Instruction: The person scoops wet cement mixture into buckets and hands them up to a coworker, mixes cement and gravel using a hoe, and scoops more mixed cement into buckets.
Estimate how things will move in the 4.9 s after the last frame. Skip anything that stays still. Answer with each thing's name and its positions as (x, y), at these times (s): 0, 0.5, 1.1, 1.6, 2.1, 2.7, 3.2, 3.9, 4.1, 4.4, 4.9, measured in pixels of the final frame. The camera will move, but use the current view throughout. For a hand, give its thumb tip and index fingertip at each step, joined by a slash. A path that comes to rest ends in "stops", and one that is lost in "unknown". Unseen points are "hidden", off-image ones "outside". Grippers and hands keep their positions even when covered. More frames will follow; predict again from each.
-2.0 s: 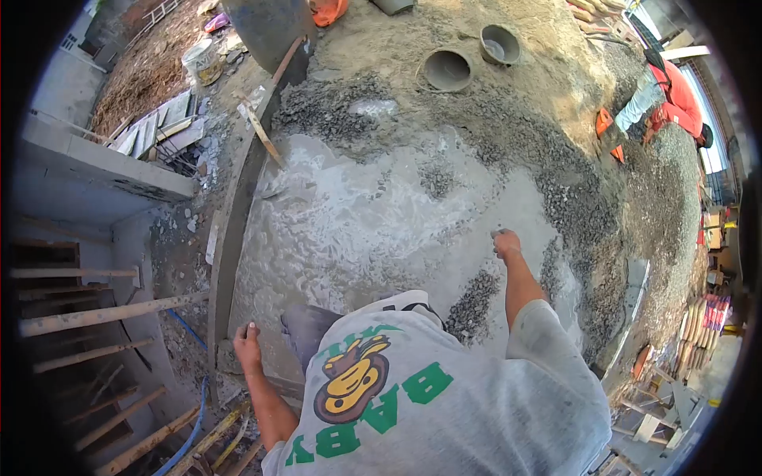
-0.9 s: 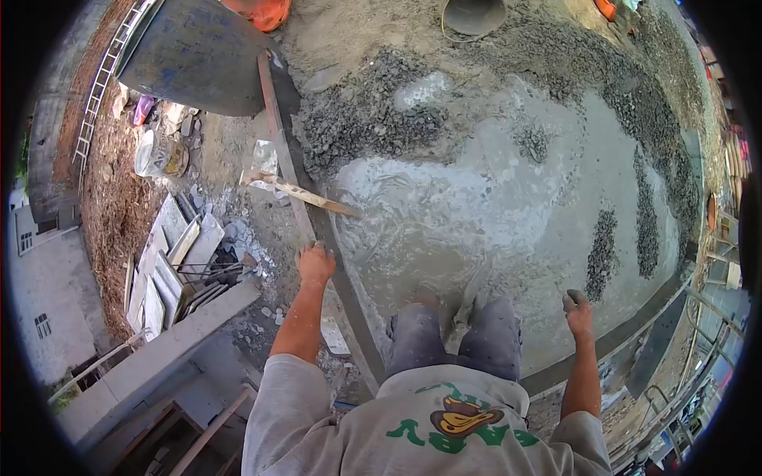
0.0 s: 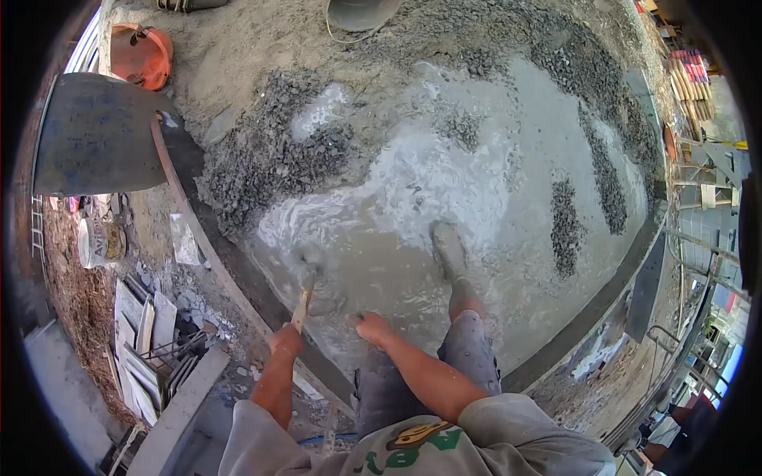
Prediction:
hoe with wooden handle: (302, 306) (422, 200) (385, 188) (398, 219) (452, 283) (438, 151) (427, 170) (451, 307) (469, 236) (445, 162) (446, 153)
left hand: (299, 347)/(292, 335) (429, 309)/(405, 302) (411, 252)/(416, 260) (406, 313)/(401, 319) (444, 385)/(437, 376) (467, 217)/(467, 229) (447, 255)/(450, 262) (449, 409)/(440, 407) (463, 353)/(454, 352) (472, 240)/(470, 254) (486, 219)/(487, 229)
right hand: (349, 320)/(360, 318) (408, 193)/(411, 195) (365, 169)/(371, 168) (381, 205)/(384, 206) (429, 283)/(434, 282) (422, 135)/(427, 133) (411, 149)/(415, 148) (436, 309)/(438, 306) (449, 239)/(453, 239) (429, 144)/(430, 142) (427, 137)/(429, 136)

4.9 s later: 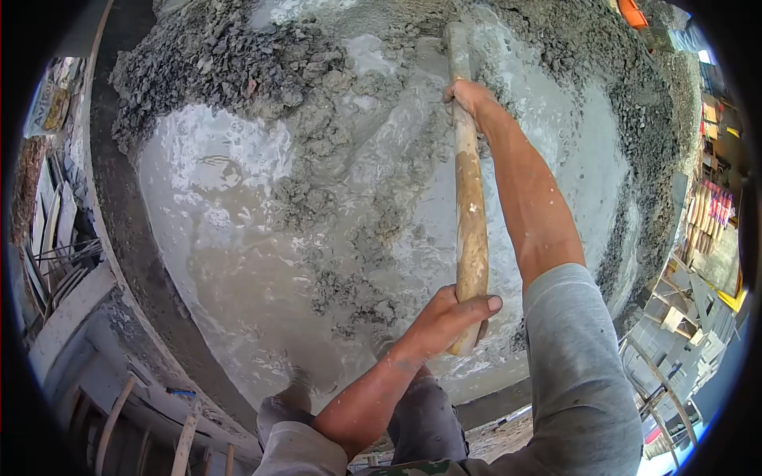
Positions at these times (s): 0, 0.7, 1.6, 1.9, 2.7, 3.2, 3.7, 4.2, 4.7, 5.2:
hoe with wooden handle: (466, 137) (338, 320) (452, 179) (428, 229) (333, 380) (410, 348) (349, 170) (297, 252) (284, 370) (380, 368)
left hand: (495, 300)/(485, 313) (330, 439)/(328, 441) (447, 330)/(437, 333) (430, 377)/(427, 384) (309, 473)/(305, 471) (343, 455)/(337, 439) (352, 325)/(352, 334) (296, 381)/(303, 380) (274, 469)/(271, 464) (302, 471)/(290, 453)
right hand: (448, 97)/(452, 99) (342, 278)/(350, 273) (452, 126)/(454, 128) (420, 188)/(426, 185) (339, 342)/(343, 340) (396, 344)/(397, 341) (350, 118)/(358, 117) (300, 192)/(312, 187) (288, 339)/(299, 332) (356, 381)/(361, 376)

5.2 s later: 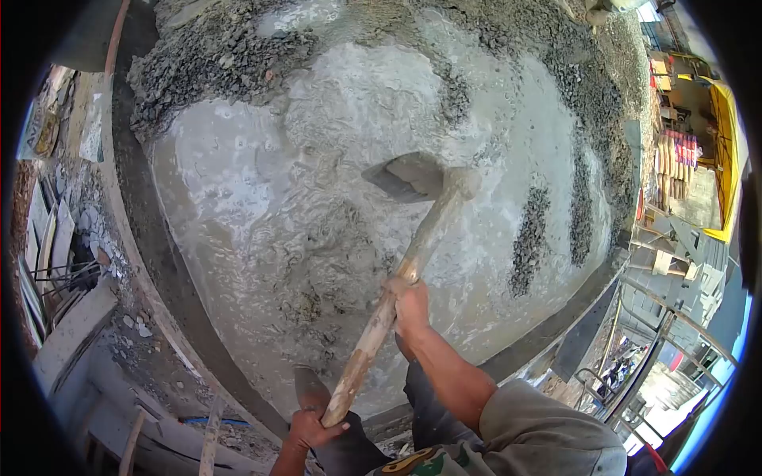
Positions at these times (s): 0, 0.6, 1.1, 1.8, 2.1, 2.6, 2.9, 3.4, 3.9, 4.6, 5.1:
hoe with wooden handle: (405, 276) (484, 131) (459, 184) (338, 336) (328, 365) (420, 182) (469, 176) (452, 285) (369, 341) (502, 207) (472, 193)
left hand: (346, 428)/(328, 414) (481, 218)/(467, 238) (447, 297)/(429, 304) (301, 446)/(293, 444) (274, 466)/(270, 459) (422, 330)/(411, 339) (464, 286)/(460, 304) (429, 379)/(409, 384) (329, 442)/(308, 441) (436, 330)/(416, 327) (469, 290)/(457, 314)
right hand: (389, 280)/(391, 279) (477, 105)/(479, 109) (455, 159)/(456, 163) (337, 317)/(343, 318) (320, 359)/(322, 357) (409, 154)/(414, 146) (461, 141)/(466, 143) (449, 259)/(448, 259) (363, 319)/(364, 319) (503, 187)/(502, 189) (461, 167)/(463, 168)

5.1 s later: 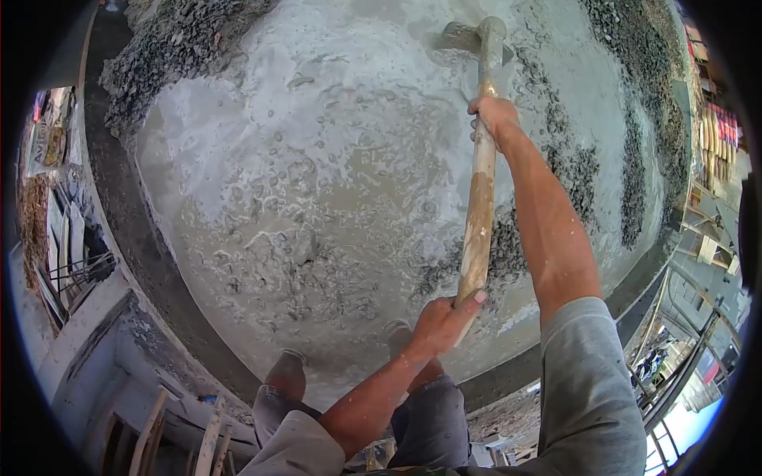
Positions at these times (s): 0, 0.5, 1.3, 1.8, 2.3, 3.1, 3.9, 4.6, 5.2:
hoe with wooden handle: (486, 140) (333, 278) (478, 364) (508, 281) (337, 369) (530, 327) (446, 378) (496, 306) (323, 397)
left hand: (475, 291)/(461, 320) (298, 396)/(321, 410) (360, 472)/(348, 461) (447, 356)/(426, 364) (252, 452)/(232, 437) (463, 376)/(446, 360) (325, 433)/(306, 411) (416, 405)/(388, 387) (251, 464)/(238, 448)
right hand: (471, 108)/(476, 110) (335, 236)/(354, 229) (470, 364)/(474, 355) (519, 248)/(517, 248) (334, 353)/(333, 352) (538, 306)/(534, 305) (461, 373)/(456, 371) (496, 279)/(492, 278) (326, 374)/(335, 366)

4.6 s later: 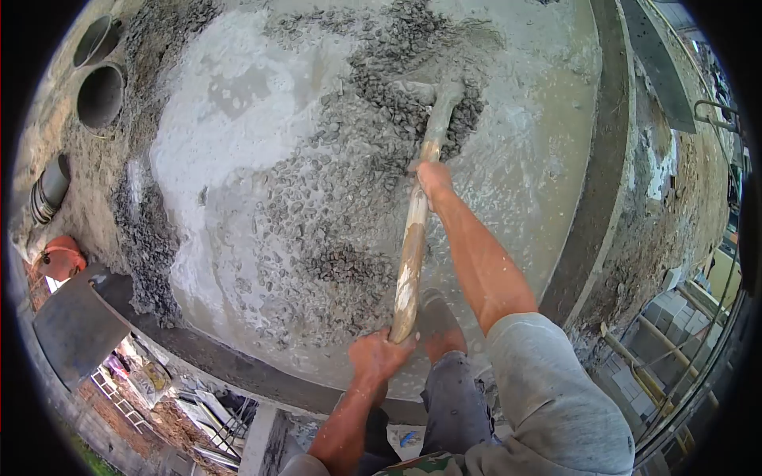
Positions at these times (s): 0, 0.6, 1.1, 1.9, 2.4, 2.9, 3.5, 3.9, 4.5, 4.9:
hoe with wooden handle: (423, 190) (341, 379) (245, 325) (294, 283) (478, 253) (477, 205) (275, 281) (399, 216) (549, 178) (281, 215)
left hand: (417, 341)/(388, 339) (357, 467)/(353, 460) (307, 366)/(336, 367) (421, 240)/(437, 243) (611, 181)/(609, 185) (638, 164)/(633, 172) (368, 230)/(378, 236) (527, 152)/(539, 165) (685, 149)/(680, 156) (413, 143)/(427, 152)
right hand: (413, 168)/(414, 170) (333, 358)/(341, 348) (243, 313)/(246, 300) (284, 284)/(287, 279) (467, 259)/(458, 243) (472, 215)/(466, 205) (256, 290)/(257, 285) (387, 221)/(387, 215) (547, 191)/(530, 173) (276, 225)/(270, 219)

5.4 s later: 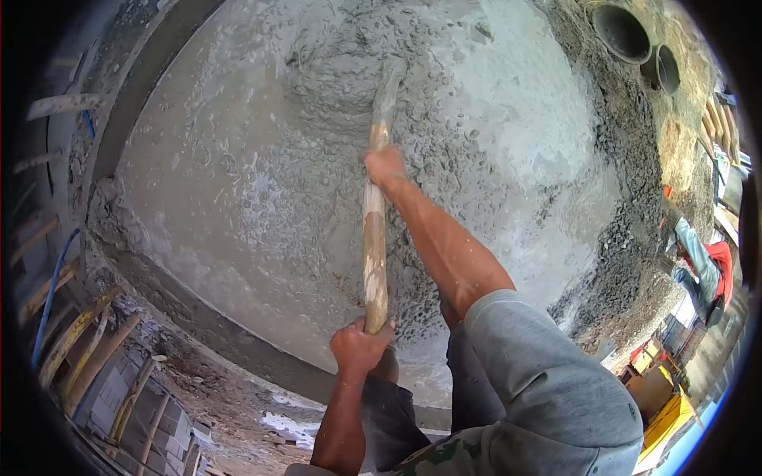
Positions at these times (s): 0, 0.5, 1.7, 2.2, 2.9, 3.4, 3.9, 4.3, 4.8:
hoe with wooden handle: (376, 181) (493, 347) (399, 387) (626, 316) (569, 407) (678, 345) hidden hidden hidden
left hand: (392, 326)/(369, 328) (405, 424)/(390, 410) (360, 475)/(346, 463) (418, 437)/(399, 429) (298, 452)/(294, 444) (245, 400)/(252, 402) unknown
right hand: (366, 157)/(377, 155) (496, 311)/(503, 309) (390, 364)/(394, 352) (621, 342)/(624, 333) (546, 430)/(558, 416) (674, 336)/(674, 330) (685, 62)/(672, 54) unknown

